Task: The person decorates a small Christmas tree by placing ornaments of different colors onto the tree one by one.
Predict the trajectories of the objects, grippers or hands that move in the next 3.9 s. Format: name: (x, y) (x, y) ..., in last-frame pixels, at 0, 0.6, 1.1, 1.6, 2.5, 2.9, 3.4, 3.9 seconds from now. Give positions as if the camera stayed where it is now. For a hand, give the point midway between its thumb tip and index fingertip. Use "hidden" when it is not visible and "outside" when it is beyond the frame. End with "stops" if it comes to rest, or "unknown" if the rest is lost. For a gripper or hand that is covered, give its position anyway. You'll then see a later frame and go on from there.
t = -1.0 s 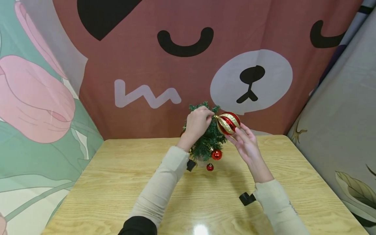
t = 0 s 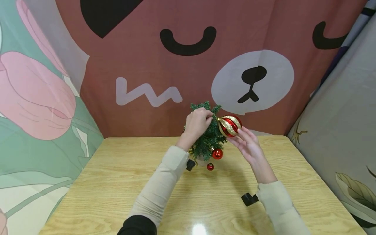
large red and gold striped ornament: (230, 126) (230, 130) (229, 133) (225, 135) stops
left hand: (215, 116) (216, 115) (216, 116) (216, 116) (212, 121) (207, 136) (205, 155) unknown
right hand: (239, 128) (238, 131) (237, 134) (236, 137) (241, 139) (241, 147) (237, 161) unknown

